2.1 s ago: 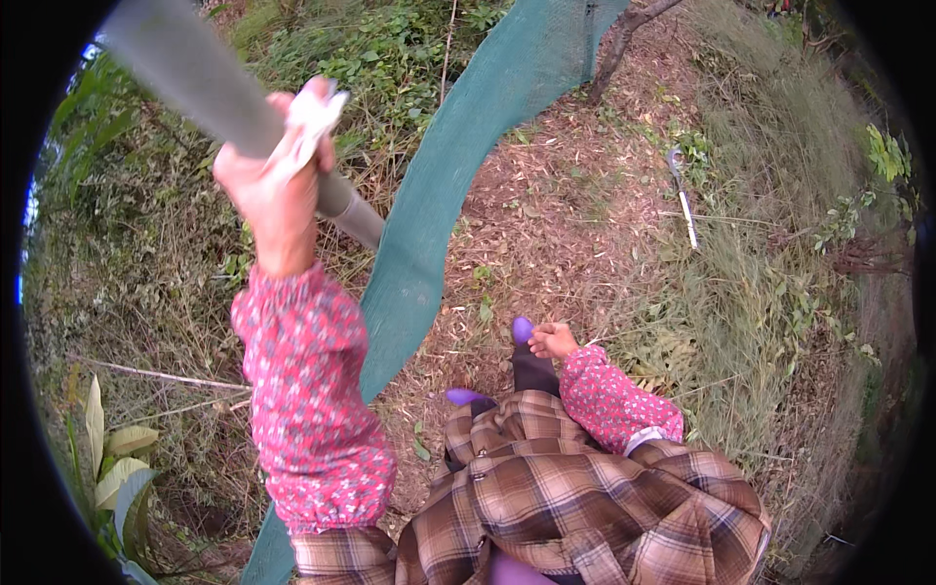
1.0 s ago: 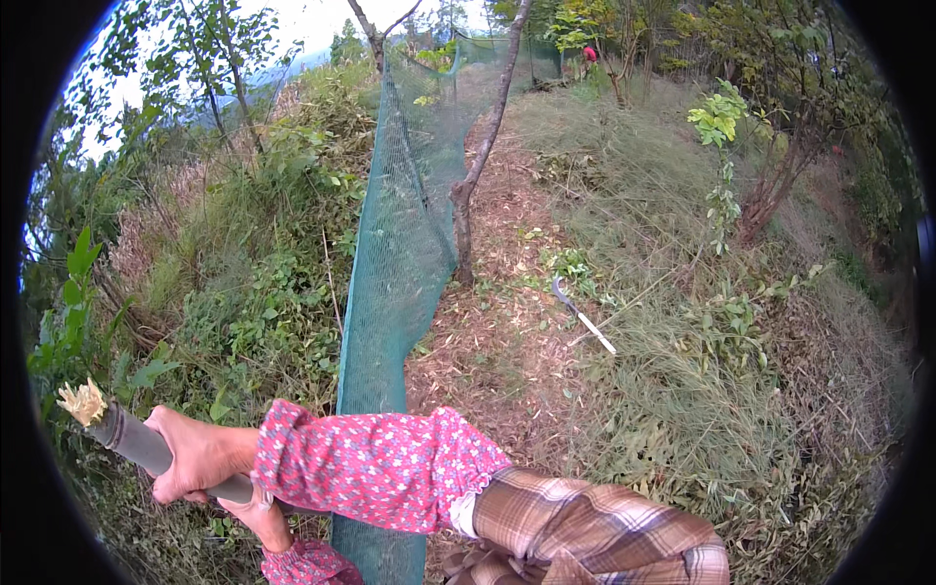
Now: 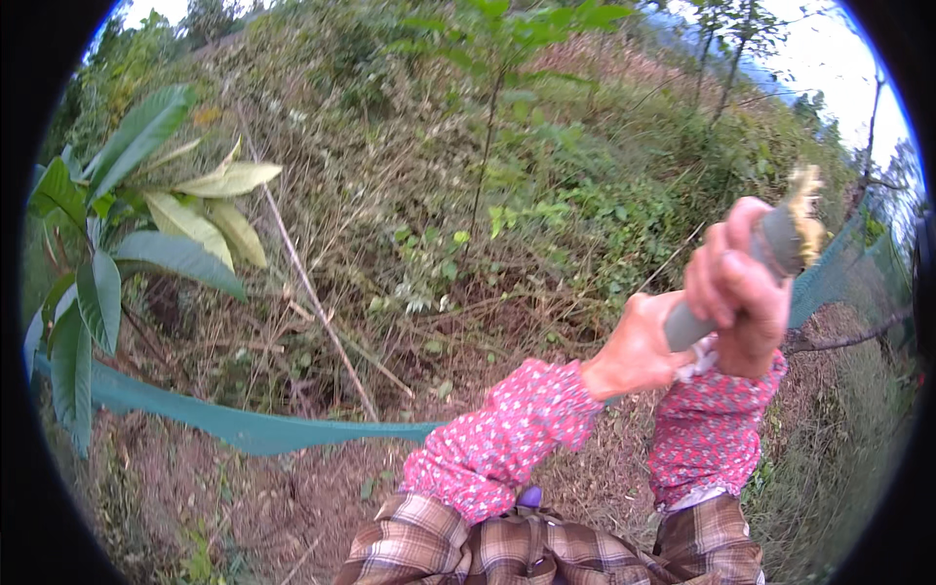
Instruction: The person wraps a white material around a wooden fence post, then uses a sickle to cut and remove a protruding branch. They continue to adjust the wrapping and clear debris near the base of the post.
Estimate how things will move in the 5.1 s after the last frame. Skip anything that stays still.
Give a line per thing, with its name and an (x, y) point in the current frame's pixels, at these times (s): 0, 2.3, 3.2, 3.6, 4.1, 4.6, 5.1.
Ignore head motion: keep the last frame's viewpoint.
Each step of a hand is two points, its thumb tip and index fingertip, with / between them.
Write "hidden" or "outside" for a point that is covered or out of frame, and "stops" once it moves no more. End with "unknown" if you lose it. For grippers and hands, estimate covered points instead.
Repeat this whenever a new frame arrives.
grey bamboo pole with a splintered top: (690, 322) (647, 324) (581, 303) (453, 327) (555, 352) (536, 334) (545, 344)
left hand: (706, 357)/(707, 324) (562, 389)/(554, 374) (604, 358)/(597, 298) (507, 285)/(495, 280) (619, 304)/(613, 297) (570, 288)/(541, 247) (642, 465)/(654, 447)

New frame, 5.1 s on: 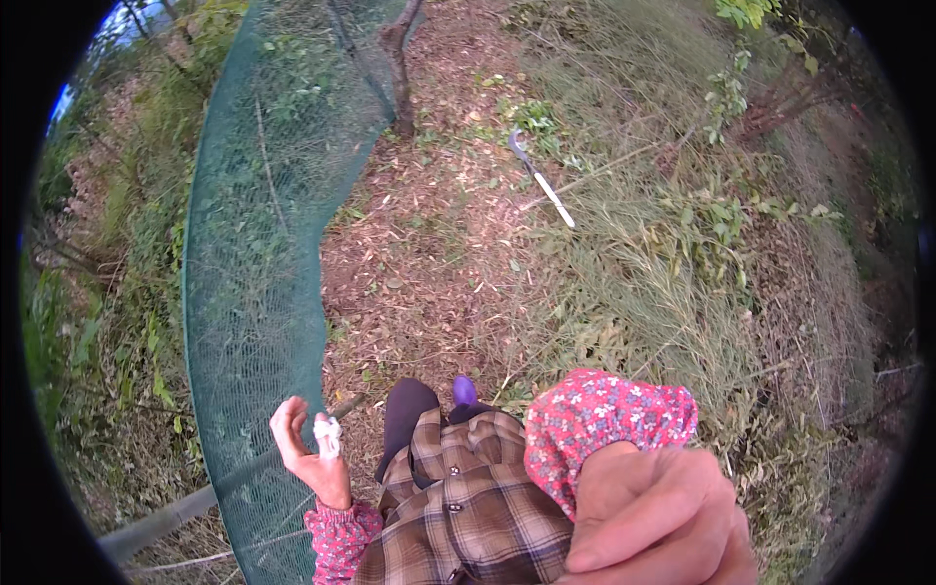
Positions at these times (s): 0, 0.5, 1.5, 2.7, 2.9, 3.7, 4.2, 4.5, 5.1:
sickle with a pale wooden handle: (538, 175) (538, 175) (538, 175) (450, 319) (422, 314) (68, 292) (192, 382) hidden hidden
left hand: (316, 420)/(292, 404) (341, 369)/(338, 353) (473, 311)/(466, 313) (460, 334)/(461, 319) (485, 364)/(476, 358) (340, 507)/(295, 479) outside outside unknown
right hand: outside (460, 305)/(451, 295) (560, 230)/(562, 228) (594, 350)/(580, 344) (563, 353)/(553, 336) unknown

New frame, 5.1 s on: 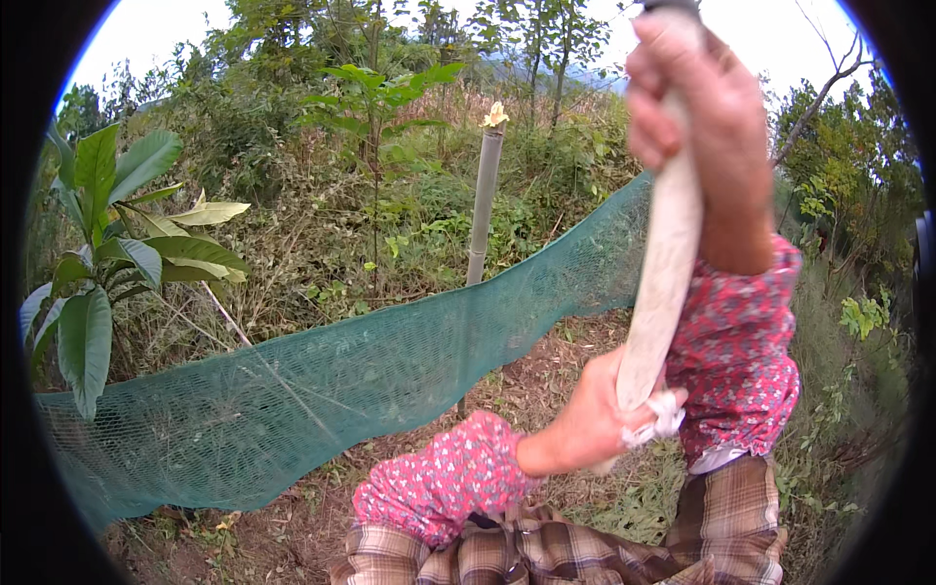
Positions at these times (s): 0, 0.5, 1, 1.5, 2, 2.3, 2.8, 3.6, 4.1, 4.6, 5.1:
sickle with a pale wooden handle: (670, 22) (528, 209) (555, 155) (534, 245) (602, 29) (534, 188) outside (531, 222) (548, 128) (696, 71) outside
left hand: (685, 401)/(665, 383) (602, 458)/(596, 438) (614, 382)/(609, 371) (574, 403)/(570, 390) (620, 328)/(619, 325) (621, 362)/(619, 360) (658, 285)/(641, 289) (615, 421)/(610, 403) (633, 338)/(628, 336) (687, 305)/(661, 311) (703, 332)/(681, 327)
right hand: (658, 53)/(646, 74) (502, 243)/(506, 240) (505, 173)/(516, 168) (509, 259)/(513, 250) (568, 79)/(561, 81) (490, 201)/(502, 202) outside (499, 263)/(512, 252) (536, 165)/(546, 162) outside/(685, 4) (698, 16)/(699, 37)

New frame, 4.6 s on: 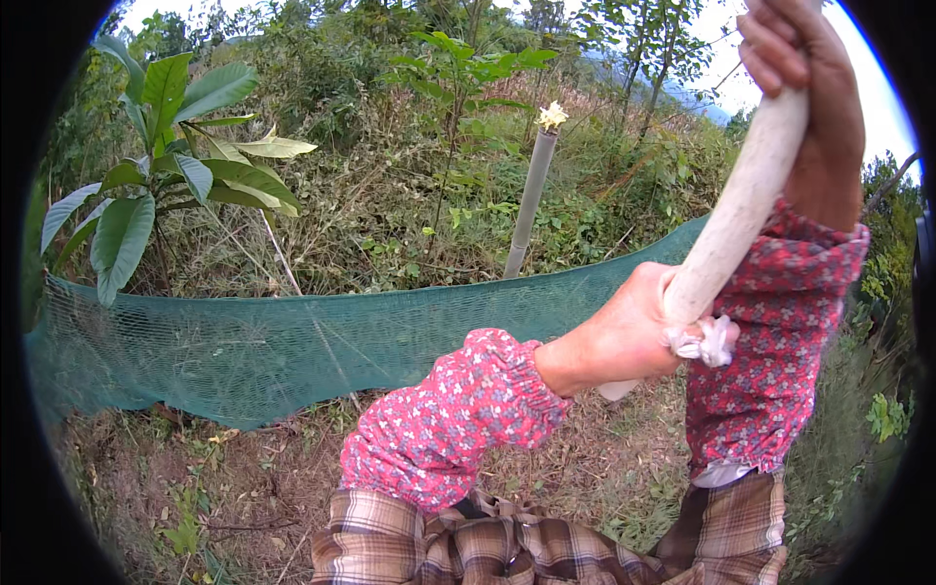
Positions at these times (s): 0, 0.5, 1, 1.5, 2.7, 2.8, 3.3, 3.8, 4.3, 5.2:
sickle with a pale wooden handle: (782, 102) hidden (636, 69) (554, 197) (542, 200) (544, 200) (592, 123) (539, 194) (709, 54) (554, 219)
left hand: (711, 347)/(682, 345) (718, 382)/(696, 369) (649, 428)/(634, 416) (589, 458)/(591, 452) (544, 456)/(552, 433) (546, 452)/(555, 429) (576, 386)/(572, 384) (550, 441)/(557, 436) (601, 374)/(601, 364) (551, 402)/(544, 409)
right hand: outside (763, 8)/(764, 34) (617, 159)/(630, 157) (528, 252)/(542, 242) (525, 231)/(534, 236) (529, 232)/(538, 237) (559, 159)/(572, 152) (523, 239)/(531, 234) (631, 108)/(641, 110) (531, 249)/(542, 248)

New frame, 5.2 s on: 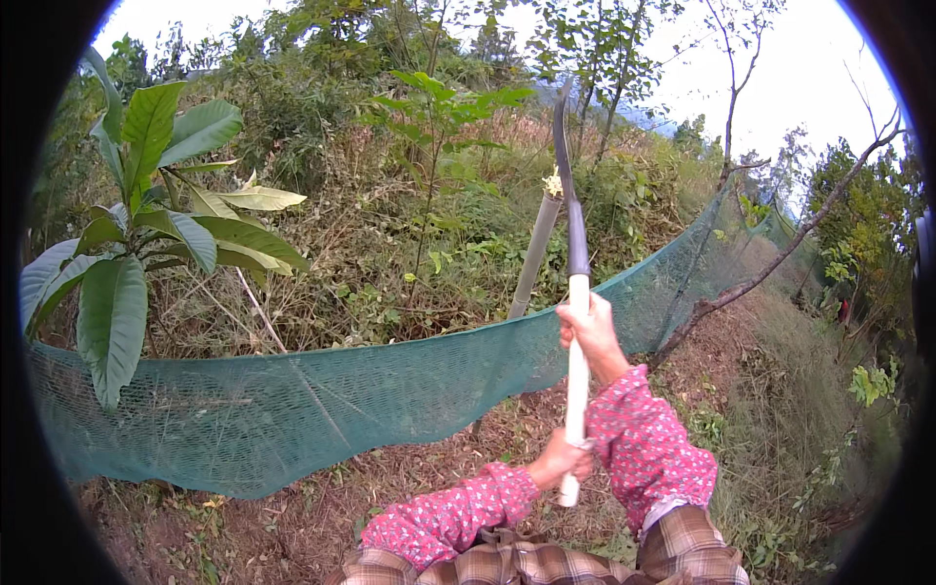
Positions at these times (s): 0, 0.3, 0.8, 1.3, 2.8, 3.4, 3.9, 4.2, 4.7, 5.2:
sickle with a pale wooden handle: (579, 275) (825, 108) (571, 284) (840, 103) (575, 293) (588, 263) (607, 273) (830, 95) (567, 290) (809, 110)
left hand: (591, 438)/(585, 445) (675, 365)/(677, 356) (580, 445)/(582, 444) (677, 370)/(684, 364) (601, 452)/(597, 451) (639, 430)/(645, 428) (592, 410)/(584, 417) (700, 337)/(698, 334) (583, 431)/(582, 434) (688, 343)/(691, 334)
right hand: (561, 305)/(570, 303) (763, 125)/(753, 120) (548, 319)/(556, 316) (777, 147)/(772, 127) (556, 323)/(567, 316) (586, 280)/(595, 276) (580, 298)/(591, 294) (769, 108)/(764, 116) (547, 322)/(556, 319) (756, 112)/(750, 117)

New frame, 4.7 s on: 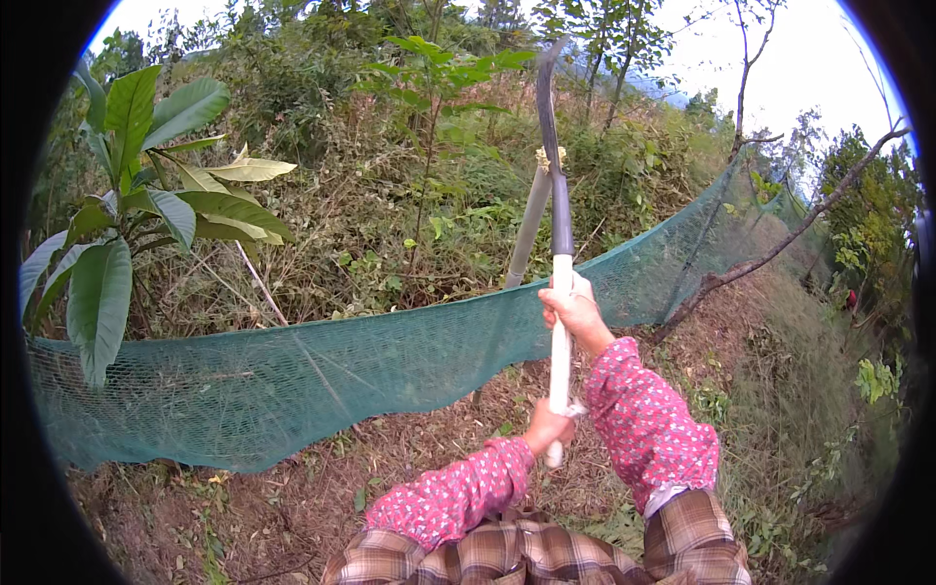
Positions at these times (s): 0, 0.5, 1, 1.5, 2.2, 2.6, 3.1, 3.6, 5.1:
sickle with a pale wooden handle: (562, 256) (827, 63) (559, 256) (664, 315) (672, 401) (592, 322) (481, 231) (459, 238) (500, 271)
left hand: (577, 407)/(576, 410) (689, 320)/(693, 310) (573, 411)/(569, 414) (518, 297)/(504, 265) (524, 185)/(521, 185) (544, 404)/(541, 367) (472, 415)/(461, 419) (384, 420)/(370, 428) (459, 428)/(447, 433)
right hand: (539, 290)/(549, 286) (766, 57)/(759, 64) (538, 293)/(547, 292) (602, 324)/(609, 336) (622, 412)/(628, 417) (567, 336)/(577, 332) (465, 251)/(476, 247) (429, 249)/(434, 256) (484, 287)/(489, 285)

